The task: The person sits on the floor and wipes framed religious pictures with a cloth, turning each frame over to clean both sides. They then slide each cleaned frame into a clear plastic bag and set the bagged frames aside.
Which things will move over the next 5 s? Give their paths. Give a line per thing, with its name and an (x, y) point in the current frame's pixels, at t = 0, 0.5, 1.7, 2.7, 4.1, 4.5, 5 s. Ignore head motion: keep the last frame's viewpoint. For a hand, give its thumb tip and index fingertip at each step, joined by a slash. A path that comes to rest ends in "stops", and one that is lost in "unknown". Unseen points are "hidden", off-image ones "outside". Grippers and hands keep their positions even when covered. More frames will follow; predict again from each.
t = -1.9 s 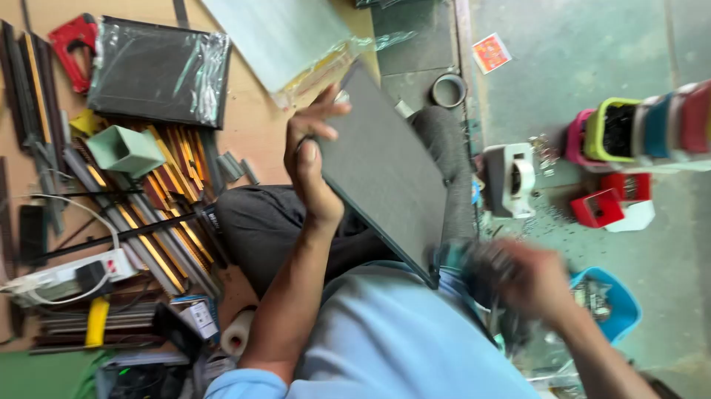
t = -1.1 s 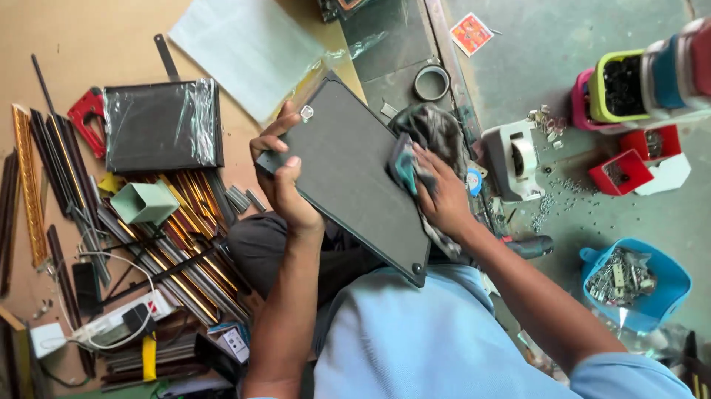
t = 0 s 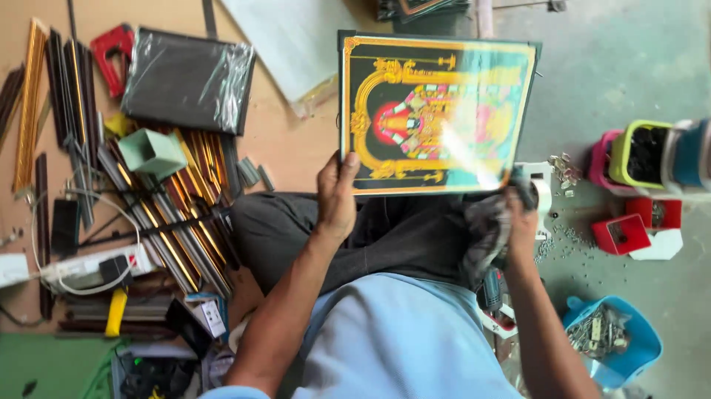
framed deity picture with black back: (437, 114) (421, 81) (417, 200) (424, 200) (428, 217) (408, 235) (408, 235)
dark patterned wiping cloth: (489, 231) (400, 253) (572, 289) stops
clear plastic bag: hidden hidden hidden (307, 50) (272, 88) (162, 185) (234, 226)
clear plastic bag: hidden hidden hidden hidden (244, 89) (92, 154) (170, 250)
left hand: (354, 157)/(364, 149) (371, 143)/(376, 138) (330, 111)/(327, 91) (336, 113)/(331, 115) (185, 109)/(185, 115) (237, 209)/(238, 201) (209, 267)/(211, 269)
right hand: (502, 191)/(500, 180) (394, 263)/(388, 232) (419, 204)/(434, 169) (420, 203)/(435, 167) (414, 212)/(409, 185) (329, 225)/(329, 164) (300, 231)/(304, 230)

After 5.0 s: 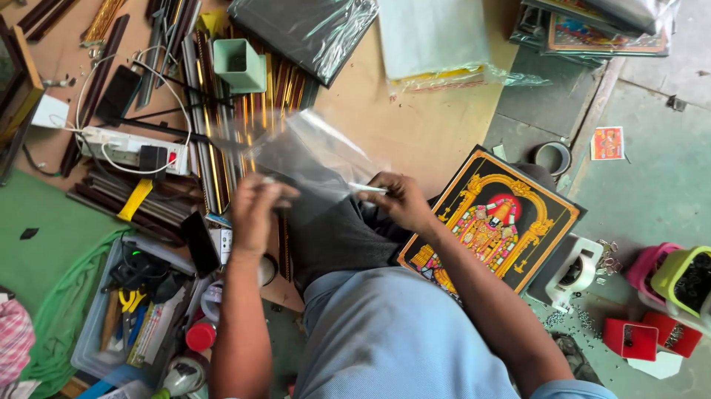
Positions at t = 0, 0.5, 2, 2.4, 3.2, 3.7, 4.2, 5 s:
clear plastic bag: (311, 161) (391, 118) (517, 145) (475, 165) (517, 182) (506, 185) (521, 208) (524, 174)
clear plastic bag: (261, 150) (112, 222) (228, 187) (228, 187) (228, 187) (228, 187) hidden hidden
left hand: (273, 186)/(273, 188) (107, 253)/(113, 262) (376, 129)/(382, 128) (426, 141)/(429, 144) (512, 202)/(494, 207) (481, 210)/(477, 217) (491, 230)/(481, 227) (466, 142)/(465, 133)
right hand: (363, 196)/(366, 197) (446, 147)/(426, 159) (559, 175)/(528, 156) (443, 224)/(451, 218) (498, 223)/(520, 214) (514, 226)/(528, 228) (495, 240)/(503, 227) (557, 222)/(578, 226)

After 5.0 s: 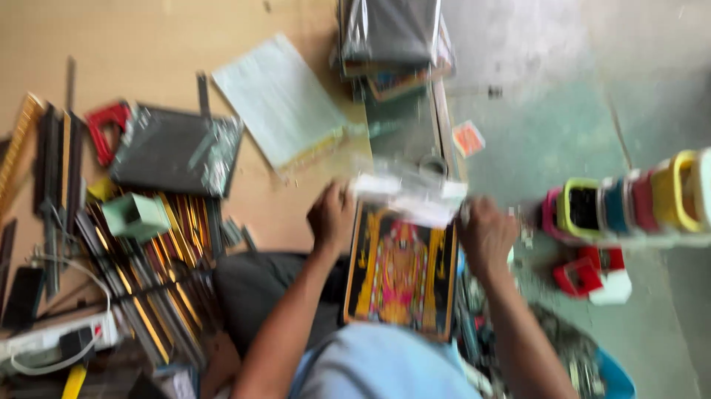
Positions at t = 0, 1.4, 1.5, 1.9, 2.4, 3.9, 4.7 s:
framed deity picture with black back: (401, 266) (401, 266) (401, 266) (401, 266) (401, 266) (407, 253) (405, 255)
clear plastic bag: (407, 191) (445, 109) (451, 120) (415, 124) (435, 113) (426, 154) (425, 146)
left hand: (349, 190)/(345, 182) (389, 143)/(384, 155) (387, 153)/(381, 161) (367, 166)/(361, 174) (391, 154)/(384, 166) (362, 170)/(362, 177) (356, 186)/(358, 181)
right hand: (453, 213)/(470, 209) (481, 170)/(486, 167) (477, 178)/(481, 173) (473, 188)/(479, 186) (440, 174)/(450, 166) (464, 200)/(464, 199) (467, 200)/(463, 199)

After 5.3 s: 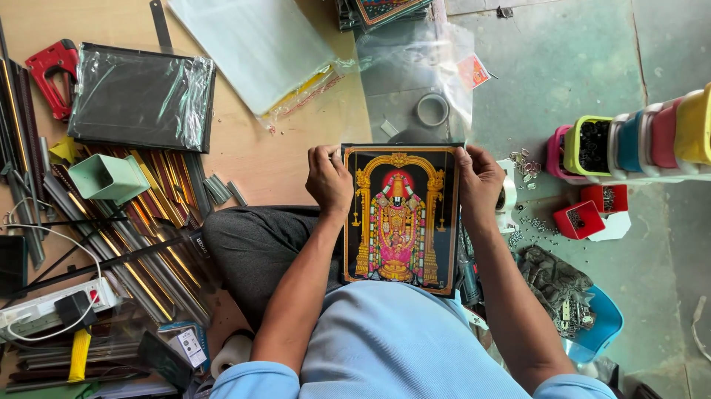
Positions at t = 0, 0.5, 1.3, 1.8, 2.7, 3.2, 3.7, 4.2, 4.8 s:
framed deity picture with black back: (400, 218) (402, 217) (392, 212) (383, 226) (380, 235) (389, 226) (382, 208) (398, 144) (416, 145)
clear plastic bag: (411, 89) (407, 185) (397, 166) (385, 193) (387, 212) (391, 203) (382, 203) (399, 155) (405, 158)
left hand: (335, 152)/(332, 148) (341, 243)/(339, 244) (311, 184)/(317, 188) (364, 169)/(334, 72) (363, 173)/(358, 168) (305, 160)/(285, 124) (330, 245)/(331, 239) (347, 205)/(351, 210) (370, 177)/(349, 182)
right hand: (462, 151)/(458, 147) (457, 250)/(454, 253) (450, 181)/(444, 183) (442, 208)/(436, 200) (436, 216)/(430, 205) (445, 214)/(439, 207) (435, 243)/(427, 237) (460, 175)/(450, 174) (429, 209)/(405, 215)

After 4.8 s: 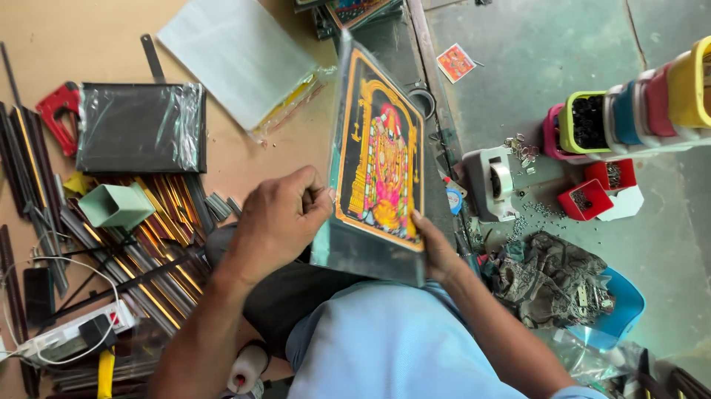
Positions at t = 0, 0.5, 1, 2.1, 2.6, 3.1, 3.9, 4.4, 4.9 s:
framed deity picture with black back: (381, 153) (369, 144) (406, 147) (245, 245) (252, 246) (224, 242) (241, 256) (293, 276) (290, 279)
clear plastic bag: (375, 166) (360, 157) (395, 152) (234, 250) (243, 249) (219, 244) (241, 256) (293, 274) (291, 275)
left hand: (330, 190)/(312, 198) (283, 195)/(268, 176) (270, 186)/(271, 173) (133, 285)/(126, 282) (151, 275)/(145, 271) (111, 275)/(112, 282) (145, 296)/(144, 289) (201, 324)/(197, 323) (205, 321)/(203, 320)
right hand: (413, 212)/(392, 221) (410, 171)/(395, 160) (413, 184)/(401, 170) (318, 211)/(317, 206) (319, 209)/(319, 206) (340, 175)/(337, 177) (332, 191)/(329, 193) (373, 207)/(374, 216) (320, 267)/(306, 265)

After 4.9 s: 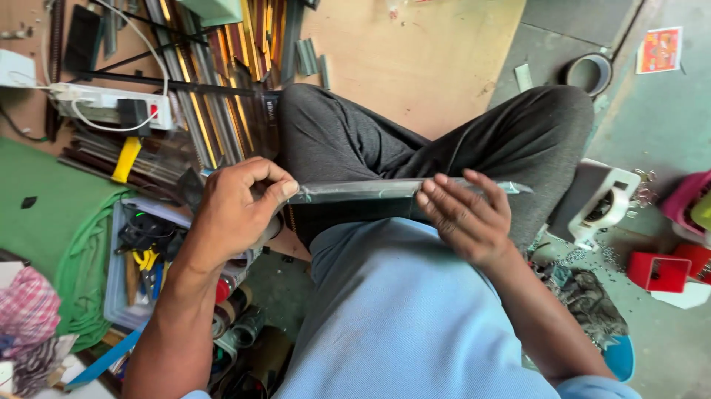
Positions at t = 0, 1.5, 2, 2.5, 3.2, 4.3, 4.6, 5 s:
framed deity picture with black back: (394, 197) (376, 177) (387, 99) (463, 110) (440, 114) (420, 106) (430, 115) (454, 133)
clear plastic bag: (398, 194) (379, 172) (390, 97) (467, 106) (443, 110) (424, 103) (433, 111) (456, 129)
piece of clear adhesive tape: hidden hidden hidden (596, 243) (587, 287) (562, 273) (612, 271) (525, 87)
left hand: (293, 185)/(289, 182) (276, 143)/(273, 144) outside outside outside outside outside (498, 2)/(495, 5)
right hand: (426, 202)/(419, 193) (472, 218)/(498, 207) (629, 256)/(635, 252) (604, 241)/(594, 238) (590, 297)/(589, 301) (558, 274)/(557, 279) (621, 267)/(622, 268) (537, 91)/(554, 61)

